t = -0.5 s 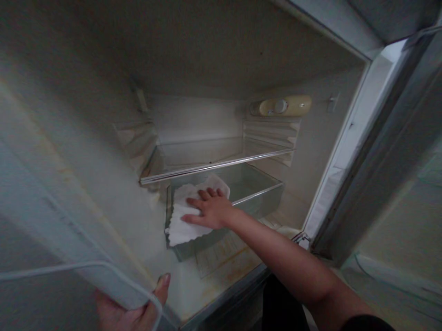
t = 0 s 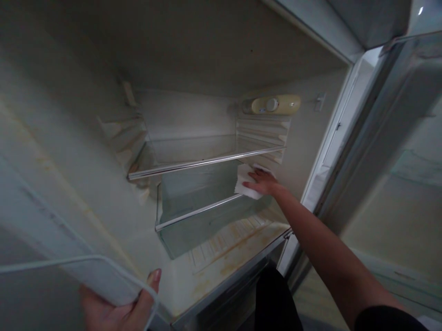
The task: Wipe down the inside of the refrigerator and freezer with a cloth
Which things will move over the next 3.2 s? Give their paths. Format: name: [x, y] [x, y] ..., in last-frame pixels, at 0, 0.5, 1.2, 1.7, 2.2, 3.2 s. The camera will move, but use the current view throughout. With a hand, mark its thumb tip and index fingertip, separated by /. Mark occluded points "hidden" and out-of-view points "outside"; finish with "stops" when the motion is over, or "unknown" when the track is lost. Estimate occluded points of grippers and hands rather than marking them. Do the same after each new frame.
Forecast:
white cleaning cloth: [253, 181] [252, 185] [175, 205] [206, 173] [232, 178] [170, 298]
left hand: [163, 269]/[128, 262] [163, 268]/[129, 258] [161, 276]/[141, 270] unknown
right hand: [243, 183]/[249, 173] [244, 185]/[246, 181] [153, 213]/[159, 196] [188, 178]/[197, 174] [222, 180]/[221, 175] outside/[166, 276]

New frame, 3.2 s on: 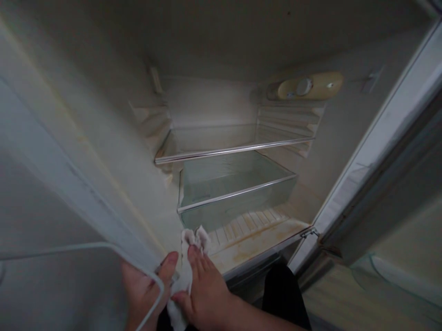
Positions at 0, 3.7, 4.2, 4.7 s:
white cleaning cloth: [188, 271] [282, 202] [269, 212] [252, 226]
right hand: [170, 308]/[185, 252] [276, 208]/[281, 190] unknown

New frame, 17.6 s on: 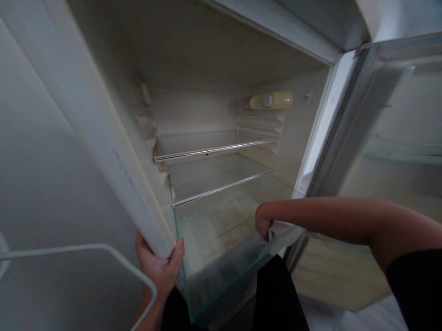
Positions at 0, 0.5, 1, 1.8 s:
white cleaning cloth: hidden [230, 295] [273, 265] [231, 211]
clear green-tinted crisper drawer: [231, 241] [231, 241] [237, 232] [221, 192]
left hand: [182, 239]/[149, 225] [184, 237]/[145, 223] [163, 245]/[151, 227] [180, 241]/[152, 234]

